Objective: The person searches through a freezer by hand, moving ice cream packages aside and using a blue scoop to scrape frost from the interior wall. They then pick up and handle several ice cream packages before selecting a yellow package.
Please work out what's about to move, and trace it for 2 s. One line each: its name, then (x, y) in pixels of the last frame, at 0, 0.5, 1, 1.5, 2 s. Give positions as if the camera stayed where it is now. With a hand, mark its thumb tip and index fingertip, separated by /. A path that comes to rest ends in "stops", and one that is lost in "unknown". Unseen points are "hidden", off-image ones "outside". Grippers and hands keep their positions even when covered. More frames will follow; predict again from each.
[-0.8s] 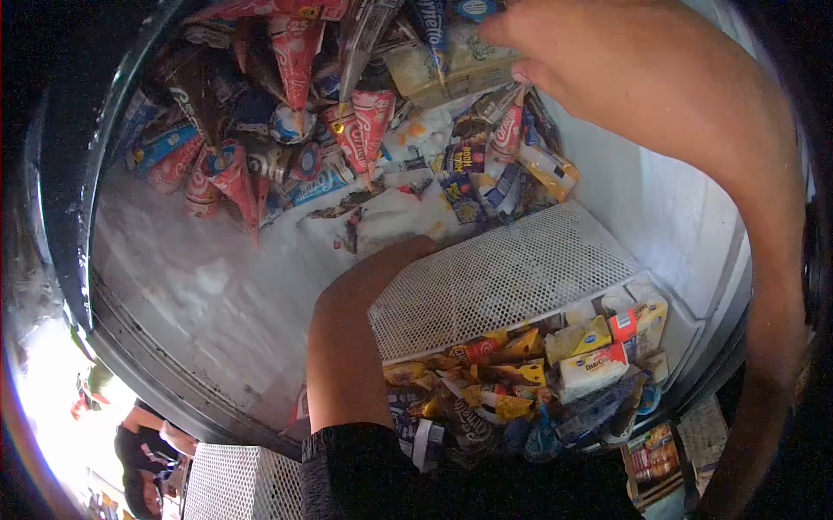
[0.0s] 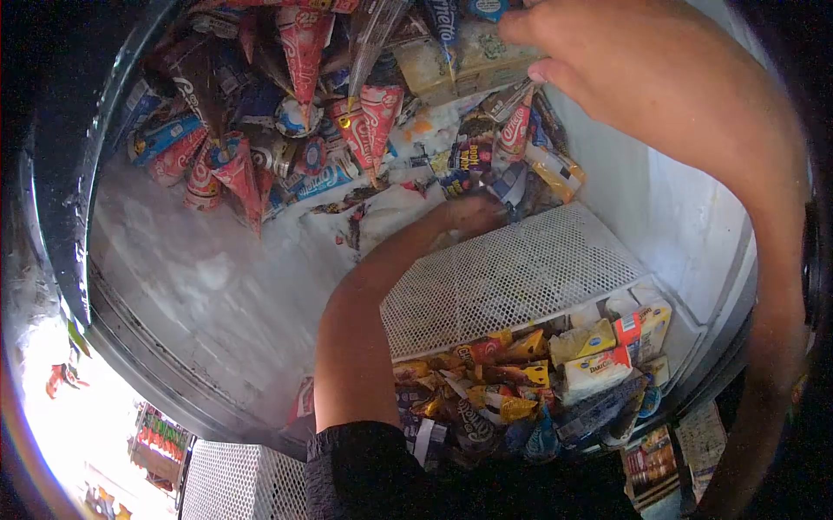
yellow ice cream package: hidden hidden (468, 178) (456, 187) (349, 256)
dark blue and white ice cream package: (449, 179) (408, 175) (403, 237) (403, 237) hidden
left hand: (500, 220)/(509, 213) (441, 197)/(445, 188) (486, 211)/(481, 201) (412, 170)/(426, 162) (248, 199)/(251, 190)
right hand: (576, 68)/(567, 48) (599, 64)/(596, 52) (627, 74)/(619, 62) (553, 52)/(530, 27) (505, 252)/(496, 146)

